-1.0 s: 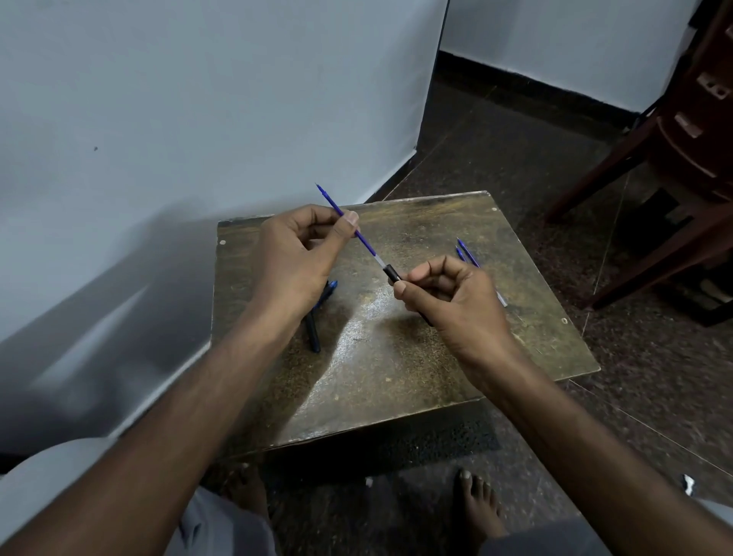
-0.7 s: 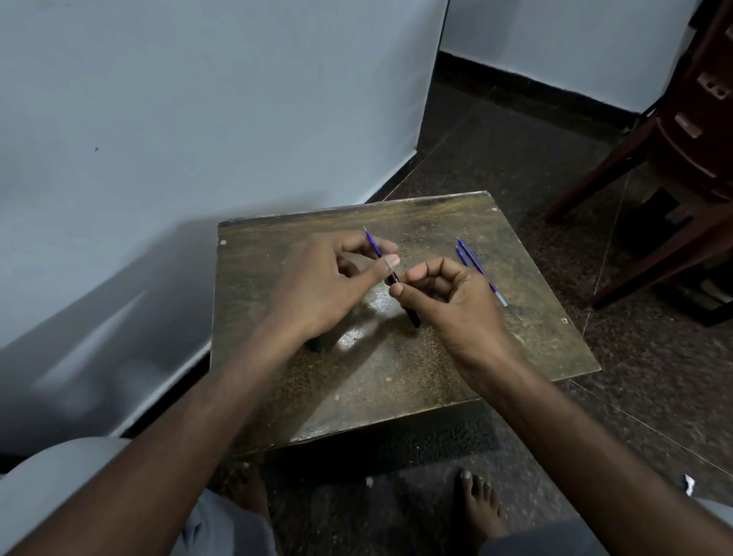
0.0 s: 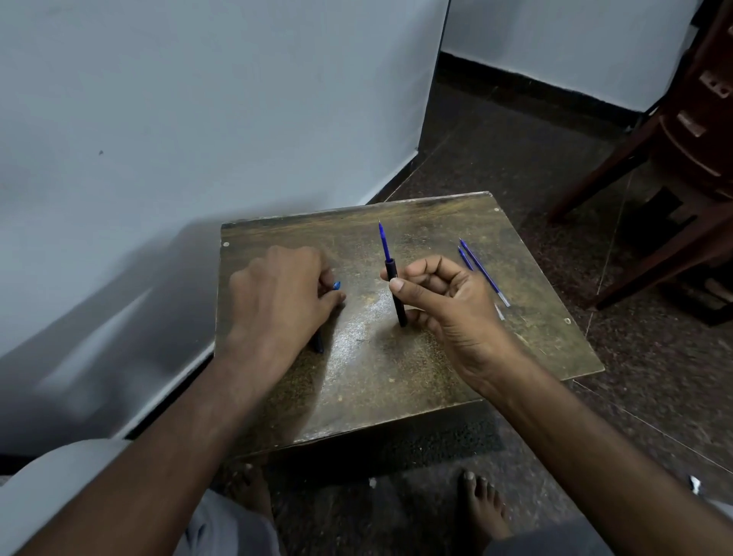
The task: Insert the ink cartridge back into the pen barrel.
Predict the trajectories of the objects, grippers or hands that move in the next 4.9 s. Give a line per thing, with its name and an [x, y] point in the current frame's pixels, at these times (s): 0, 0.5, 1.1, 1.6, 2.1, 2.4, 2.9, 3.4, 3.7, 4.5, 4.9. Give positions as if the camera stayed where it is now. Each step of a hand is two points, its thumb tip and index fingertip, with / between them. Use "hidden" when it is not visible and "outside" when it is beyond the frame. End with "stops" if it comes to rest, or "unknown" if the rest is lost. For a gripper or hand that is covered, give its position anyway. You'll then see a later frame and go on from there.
blue ink cartridge: [389, 264] [388, 277] [375, 293] hidden hidden hidden hidden hidden hidden hidden hidden
black pen barrel: [397, 293] [402, 309] [393, 325] [397, 320] [412, 291] [415, 293] [414, 294] [413, 297] [413, 297] [411, 294] [411, 305]
black and blue pen tip section: [331, 289] [349, 253] [340, 237] [368, 261] [381, 255] [384, 256] [386, 260] [384, 260] [382, 259] [383, 255] [382, 251]
left hand: [346, 285]/[326, 281] [348, 244]/[357, 232] [341, 231]/[336, 221] [364, 249]/[365, 243] [380, 247]/[380, 248] [382, 253]/[384, 252] [383, 255]/[386, 254] [382, 256]/[383, 254] [380, 254]/[381, 255] [378, 242]/[380, 253] [379, 234]/[378, 243]
right hand: [391, 288]/[407, 276] [394, 294]/[397, 279] [383, 308]/[383, 294] [387, 301]/[387, 289] [400, 279]/[403, 279] [415, 272]/[399, 291] [399, 280]/[403, 288] [411, 268]/[394, 286] [407, 269]/[403, 287] [401, 280]/[384, 291] [401, 278]/[378, 290]

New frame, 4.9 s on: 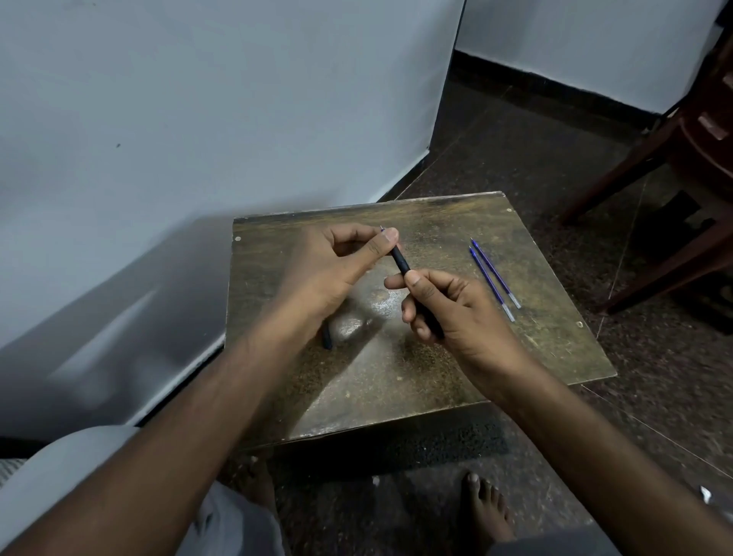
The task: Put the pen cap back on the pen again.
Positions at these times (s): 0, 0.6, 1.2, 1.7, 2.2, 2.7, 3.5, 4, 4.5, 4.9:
black pen barrel: [421, 304] [422, 307] [422, 306] [424, 302] [425, 302] [426, 302] [413, 287] [415, 310] stops
black pen cap with blue clip: hidden [333, 263] [366, 226] [366, 231] [371, 237] [399, 263] stops
capped black pen: [325, 331] [325, 331] [325, 331] [325, 331] [325, 331] [335, 319] [345, 306] [384, 303] [390, 300] [392, 301]
pair of blue ink refills: [495, 280] [495, 280] [495, 280] [495, 280] [495, 280] [495, 280] [495, 280] [490, 269] [448, 278] [450, 285]
left hand: [391, 232]/[389, 240] [351, 263]/[338, 252] [361, 230]/[357, 215] [349, 223]/[356, 219] [357, 224]/[360, 223] [386, 240]/[388, 251] [355, 284]/[334, 298] [394, 286]/[379, 296] [400, 283]/[383, 288] [395, 275]/[370, 259]
right hand: [411, 276]/[389, 287] [413, 283]/[398, 296] [411, 284]/[398, 298] [415, 281]/[400, 295] [415, 282]/[401, 296] [419, 283]/[402, 300] [397, 278]/[418, 290] [473, 265]/[495, 266] [451, 281]/[455, 286] [446, 310]/[450, 274]

